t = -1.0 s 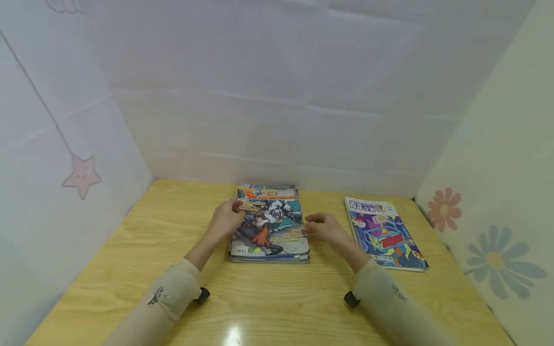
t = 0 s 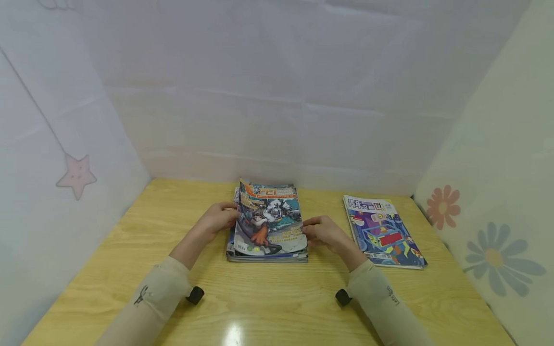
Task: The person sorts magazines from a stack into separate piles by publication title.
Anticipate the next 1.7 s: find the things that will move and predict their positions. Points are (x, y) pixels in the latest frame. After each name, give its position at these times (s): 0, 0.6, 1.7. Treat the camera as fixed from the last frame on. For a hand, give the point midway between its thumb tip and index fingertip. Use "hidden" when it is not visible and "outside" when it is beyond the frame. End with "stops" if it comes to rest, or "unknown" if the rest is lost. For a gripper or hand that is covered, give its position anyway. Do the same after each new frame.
anime cover magazine with orange title: (270, 220) (270, 218) (253, 207)
left hand: (232, 210) (233, 211) (211, 201)
right hand: (295, 226) (296, 224) (279, 217)

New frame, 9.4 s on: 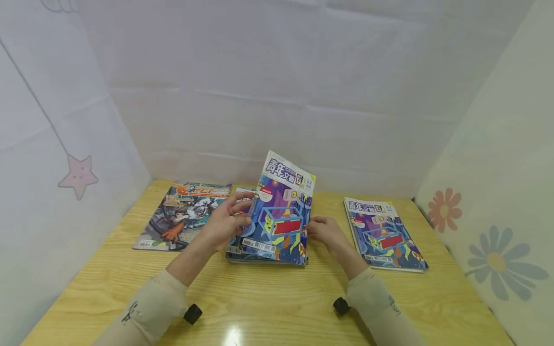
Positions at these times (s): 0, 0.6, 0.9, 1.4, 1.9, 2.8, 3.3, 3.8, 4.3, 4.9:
purple illustrated magazine: (280, 210) (276, 203) (272, 204) (245, 202) (218, 200) (188, 211) (189, 213) (187, 214) (190, 215) (186, 220)
left hand: (245, 205) (237, 200) (230, 203) (205, 203) (179, 202) (148, 212) (149, 213) (147, 215) (151, 216) (148, 223)
right hand: (299, 222) (300, 213) (299, 214) (271, 211) (242, 210) (211, 219) (213, 222) (209, 222) (203, 226) (207, 227)

